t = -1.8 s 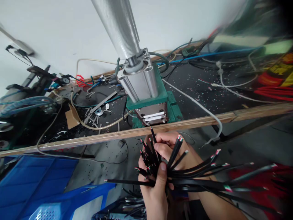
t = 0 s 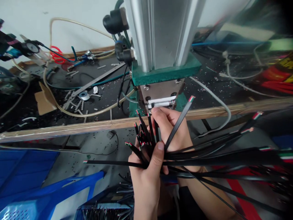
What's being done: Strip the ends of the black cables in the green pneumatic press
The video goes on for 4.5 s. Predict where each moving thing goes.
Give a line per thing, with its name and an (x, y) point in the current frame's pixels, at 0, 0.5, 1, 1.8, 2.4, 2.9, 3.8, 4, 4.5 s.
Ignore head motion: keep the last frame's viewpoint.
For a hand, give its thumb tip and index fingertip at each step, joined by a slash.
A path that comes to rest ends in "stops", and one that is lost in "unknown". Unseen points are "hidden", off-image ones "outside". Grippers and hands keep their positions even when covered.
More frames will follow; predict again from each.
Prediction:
bundle of black cables: (163, 158) (164, 157) (163, 159) (177, 171) (176, 169) (182, 174) (169, 168) stops
left hand: (163, 139)/(160, 139) (163, 140)/(164, 162) (162, 141)/(161, 153) (171, 158)/(157, 153) (177, 158)/(165, 161) unknown
right hand: (151, 106)/(156, 129) (151, 106)/(155, 128) (151, 107)/(155, 129) (191, 140)/(183, 164) (159, 148)/(166, 152) (157, 116)/(158, 128) (145, 108)/(152, 130) stops

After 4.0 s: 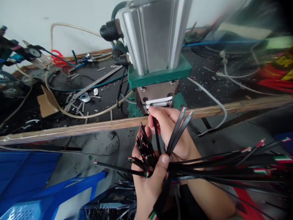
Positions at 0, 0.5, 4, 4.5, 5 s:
bundle of black cables: (168, 166) (168, 167) (176, 171) (175, 173) (175, 175)

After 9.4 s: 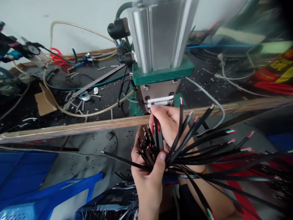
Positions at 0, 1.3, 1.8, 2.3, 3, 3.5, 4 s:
bundle of black cables: (167, 163) (170, 166) (182, 165) (179, 166) (172, 162) (169, 162) (169, 162)
left hand: (162, 150)/(156, 152) (158, 154)/(149, 149) (173, 156)/(157, 154) (173, 155)/(159, 154) (167, 151)/(157, 146) stops

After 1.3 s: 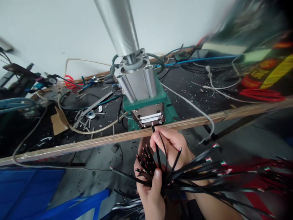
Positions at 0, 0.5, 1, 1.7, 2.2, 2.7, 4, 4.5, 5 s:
bundle of black cables: (165, 177) (176, 176) (173, 177) (167, 173) (164, 173) (164, 174) (173, 175) (170, 177) (169, 180)
left hand: (155, 166)/(149, 161) (169, 167)/(156, 166) (168, 166)/(157, 166) (164, 162)/(156, 157) (161, 161)/(158, 157) (162, 162)/(158, 157) (165, 167)/(155, 159) (164, 167)/(156, 167) (162, 166)/(155, 167)
right hand: (150, 131)/(154, 152) (165, 149)/(170, 154) (153, 154)/(160, 157) (144, 124)/(148, 139) (143, 124)/(151, 141) (142, 124)/(150, 141) (164, 133)/(162, 146) (152, 146)/(158, 146) (162, 174)/(162, 167)

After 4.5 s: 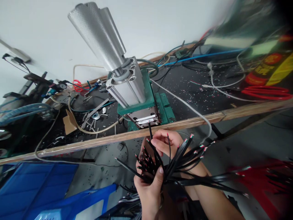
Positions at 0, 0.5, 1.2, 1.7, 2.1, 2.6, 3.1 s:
bundle of black cables: (165, 175) (163, 177) (163, 184) (162, 186) (157, 181) (153, 175) (151, 175)
left hand: (160, 166)/(154, 166) (158, 165)/(153, 165) (160, 174)/(151, 169) (159, 175)/(153, 179) (151, 171)/(142, 163) (150, 167)/(150, 178) (148, 165)/(149, 172)
right hand: (147, 146)/(154, 146) (155, 172)/(156, 165) (151, 144)/(155, 149) (144, 139)/(148, 148) (141, 129)/(144, 144) (135, 125)/(144, 136) (134, 124)/(146, 138)

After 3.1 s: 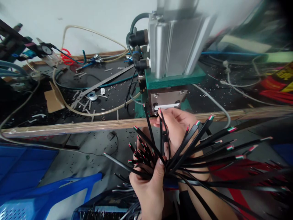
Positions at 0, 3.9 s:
bundle of black cables: (167, 169) (178, 169)
left hand: (159, 156)/(156, 165) (175, 160)/(160, 156)
right hand: (153, 106)/(163, 126) (184, 198)/(179, 163)

